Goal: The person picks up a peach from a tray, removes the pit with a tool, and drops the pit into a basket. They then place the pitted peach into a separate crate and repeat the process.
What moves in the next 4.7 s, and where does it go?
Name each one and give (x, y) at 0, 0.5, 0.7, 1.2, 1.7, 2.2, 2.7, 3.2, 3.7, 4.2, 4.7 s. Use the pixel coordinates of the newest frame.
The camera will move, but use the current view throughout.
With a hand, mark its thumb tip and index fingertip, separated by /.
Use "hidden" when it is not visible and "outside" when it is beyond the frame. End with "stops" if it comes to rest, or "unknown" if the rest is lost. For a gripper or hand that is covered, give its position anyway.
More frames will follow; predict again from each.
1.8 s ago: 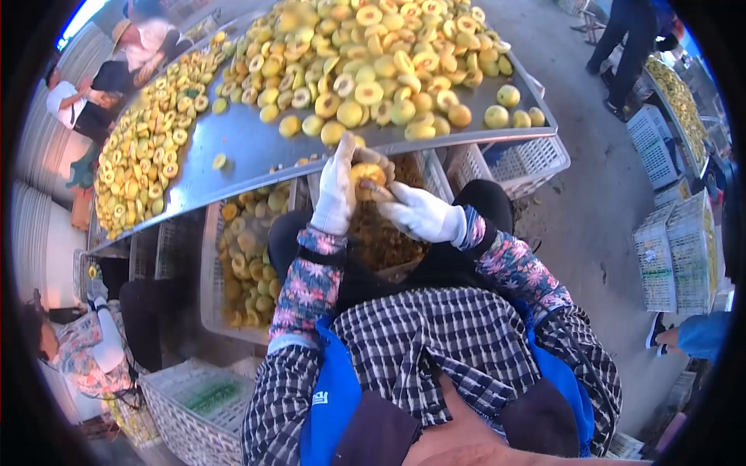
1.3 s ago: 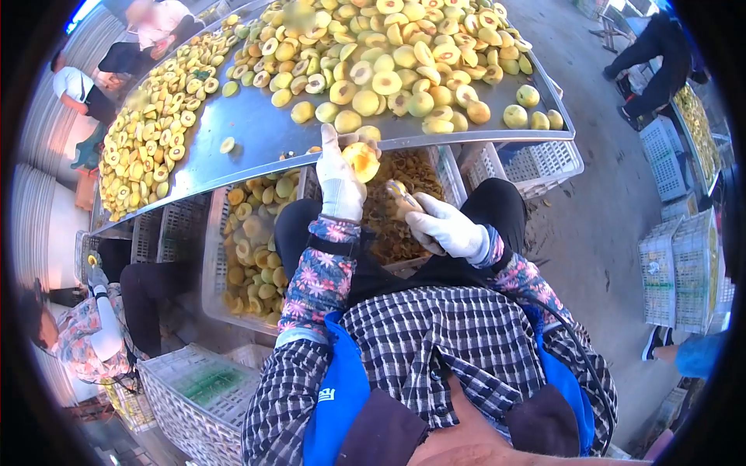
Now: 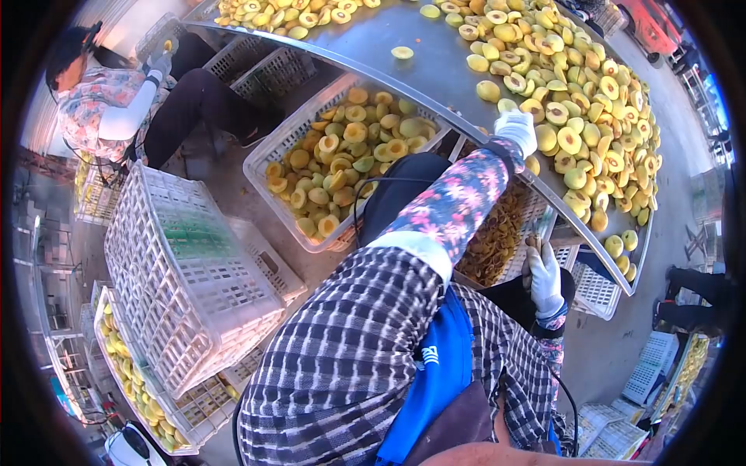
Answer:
pitting knife: (534, 246) (552, 199) (556, 203) (559, 219) (550, 227) (541, 231) (532, 231) (524, 222) (518, 227) (494, 241) (501, 255)
yellow peach half: (521, 121) (541, 167) (552, 180) (560, 198) (553, 211) (543, 211) (546, 219) (536, 206) (462, 129) hidden hidden
left hand: (531, 132)/(526, 123) (525, 127)/(546, 152) (537, 139)/(554, 157) (556, 166)/(565, 180) (564, 182)/(554, 207) (544, 157)/(552, 186) (560, 185)/(550, 210) (549, 171)/(542, 191) (446, 83)/(458, 104) (364, 190)/(371, 169) (333, 183)/(342, 165)
right hand: (531, 250)/(528, 242) (543, 214)/(556, 202) (546, 217)/(564, 206) (547, 233)/(571, 217) (542, 243)/(555, 232) (534, 248)/(541, 242) (534, 240)/(517, 244) (532, 229)/(510, 241) (525, 233)/(505, 236) (495, 248)/(488, 250) (497, 265)/(497, 255)

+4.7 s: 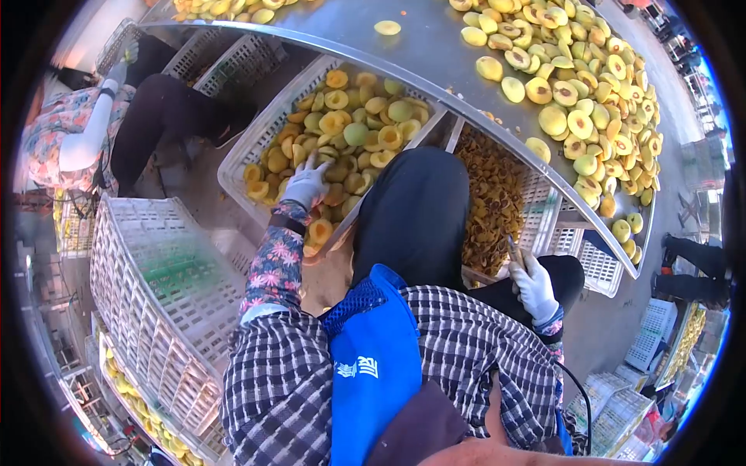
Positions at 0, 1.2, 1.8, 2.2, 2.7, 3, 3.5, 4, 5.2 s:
pitting knife: (515, 253) (543, 268) (593, 220) (581, 224) (564, 237) (567, 247) (524, 246) (519, 252) (583, 220)
yellow peach half: (513, 90) (524, 96) (591, 200) (585, 206) (589, 229) (588, 238) hidden hidden hidden
yellow peach half: (490, 68) (490, 68) (490, 68) (490, 68) (490, 68) (490, 68) (490, 68) (496, 69) (562, 179)
left hand: (323, 183)/(331, 161) (547, 104)/(538, 94) (600, 169)/(601, 181) (595, 182)/(591, 176) (603, 198)/(592, 218) (607, 215)/(589, 232) (513, 103)/(502, 112) (507, 82)/(510, 55) (585, 158)/(589, 172)
right hand: (512, 264)/(510, 252) (538, 282)/(540, 271) (583, 235)/(594, 229) (574, 241)/(576, 237) (559, 251)/(558, 237) (573, 253)/(550, 254) (515, 263)/(516, 244) (518, 272)/(523, 242) (576, 240)/(583, 221)

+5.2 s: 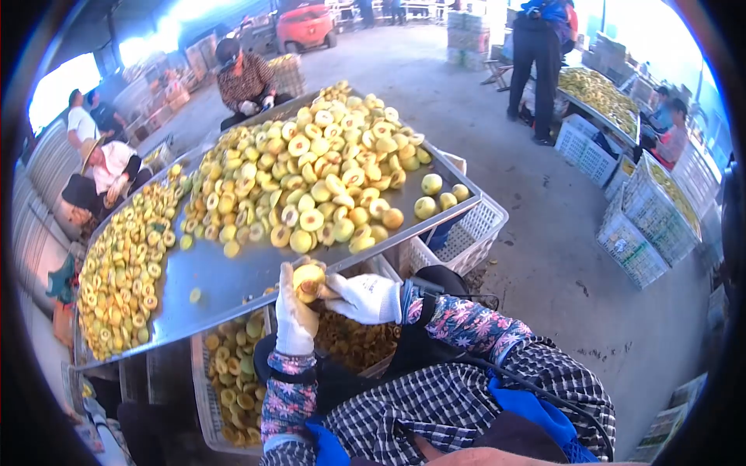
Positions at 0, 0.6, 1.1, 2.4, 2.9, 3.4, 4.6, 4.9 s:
pitting knife: (324, 291) (342, 302) (358, 306) (361, 318) (357, 330) (350, 305) (339, 300) (344, 303)
yellow peach half: (308, 281) (321, 275) (229, 326) (255, 320) hidden hidden hidden hidden
yellow peach half: (310, 268) (310, 268) (310, 268) (310, 268) (311, 266) (300, 259) (326, 288) (333, 293)
left hand: (279, 271)/(304, 261) (291, 267)/(316, 258) (218, 311)/(223, 305) (243, 316)/(243, 305) (315, 257)/(301, 252) (284, 252)/(300, 245) (304, 273)/(320, 273) (316, 271)/(332, 276)
right hand: (330, 307)/(331, 287) (347, 296)/(346, 319) (362, 317)/(370, 319) (375, 334)/(364, 332) (361, 340)/(362, 330) (360, 321)/(362, 312) (342, 311)/(345, 310) (347, 312)/(349, 305)

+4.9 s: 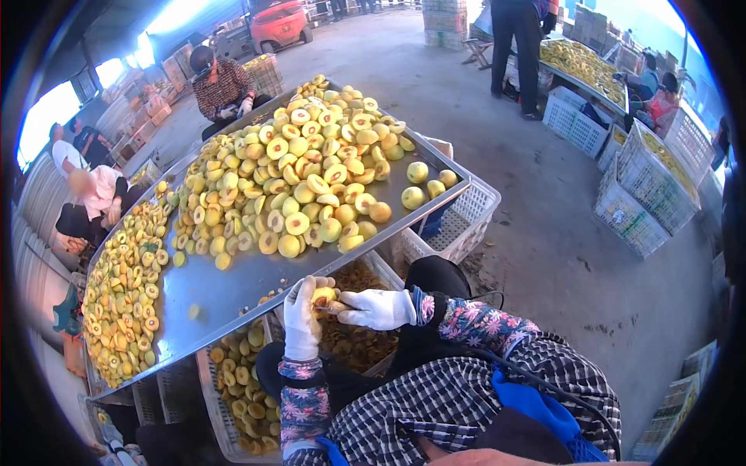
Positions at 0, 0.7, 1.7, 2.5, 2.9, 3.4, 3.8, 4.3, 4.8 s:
pitting knife: (336, 308) (333, 307) (368, 331) (348, 295) (300, 248) (306, 269) (313, 263) (320, 272) (331, 281)
yellow peach half: (289, 246) (289, 246) (289, 246) (271, 242) (287, 252) (291, 259) (292, 256) (313, 260) (323, 268)
left hand: (303, 279)/(320, 282) (309, 276)/(324, 280) (215, 317)/(203, 312) (255, 235)/(265, 227) (255, 238)/(279, 229) (261, 247)/(284, 242) (294, 255)/(285, 243) (298, 246)/(306, 245) (314, 251)/(321, 254)
right hand: (339, 317)/(341, 309) (341, 307)/(344, 331) (379, 338)/(365, 326) (360, 310)/(340, 293) (305, 263)/(310, 245) (311, 280)/(314, 267) (314, 278)/(320, 269) (321, 275)/(325, 288) (327, 287)/(332, 292)

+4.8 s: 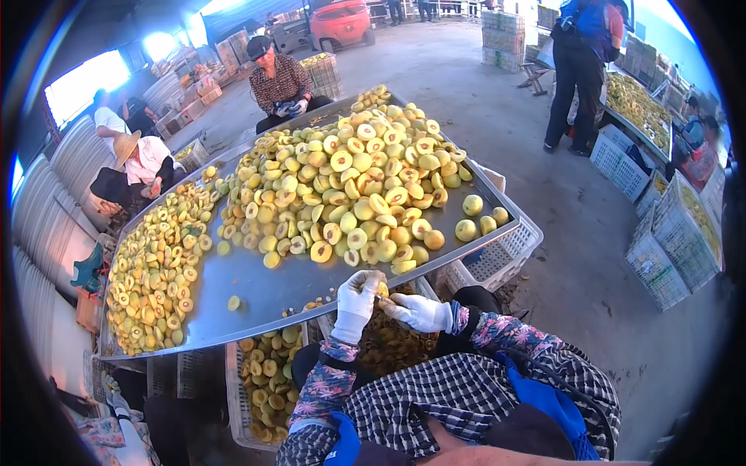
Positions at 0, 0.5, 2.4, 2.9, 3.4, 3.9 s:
pitting knife: (386, 303) (377, 301) (403, 318) (399, 324) (406, 307) (379, 272)
yellow peach half: (380, 290) (370, 285) (283, 322) hidden hidden hidden
yellow peach half: (321, 252) (321, 252) (321, 252) (321, 252) (337, 257) (371, 290)
left hand: (375, 275)/(380, 277) (348, 269)/(364, 271) (280, 316)/(274, 305) (310, 265)/(295, 254) (343, 256)/(337, 246) (365, 281)/(372, 274)
right hand: (384, 309)/(384, 312) (378, 310)/(373, 305) (408, 325)/(407, 330) (405, 333)/(408, 337) (406, 323)/(409, 314) (379, 288)/(383, 275)

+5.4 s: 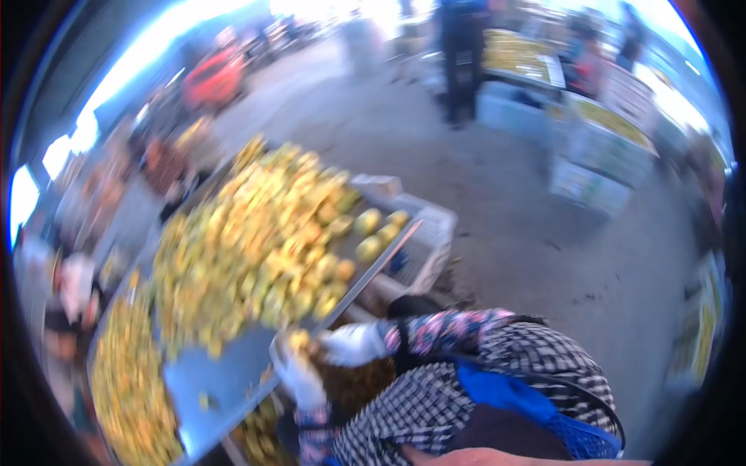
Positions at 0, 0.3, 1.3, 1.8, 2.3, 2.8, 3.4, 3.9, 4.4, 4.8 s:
pitting knife: (315, 346) (311, 342) (321, 358) (313, 360) (321, 363) (357, 373) (356, 377) (301, 337) (310, 339) (304, 343)
yellow peach half: (298, 341) (302, 336) (305, 343) (300, 350) (287, 359) hidden hidden hidden hidden hidden
yellow peach half: (278, 318) (278, 318) (278, 318) (278, 318) (278, 318) (278, 318) (286, 324) (279, 338) (291, 342) (284, 346)
left hand: (292, 344)/(287, 331) (296, 338)/(293, 329) (292, 345)/(294, 335) (274, 349)/(291, 340) (260, 361)/(275, 350) (243, 393)/(233, 386) (290, 320)/(277, 315) (259, 331)/(270, 323) (275, 333)/(283, 332) (251, 337)/(274, 337)
right hand: (322, 357)/(326, 351) (316, 354)/(315, 348) (320, 355)/(323, 367) (317, 366)/(312, 366) (327, 367)/(330, 375) (366, 378)/(355, 367) (364, 381)/(358, 371) (311, 349)/(306, 333) (319, 351)/(311, 339) (316, 353)/(308, 338)

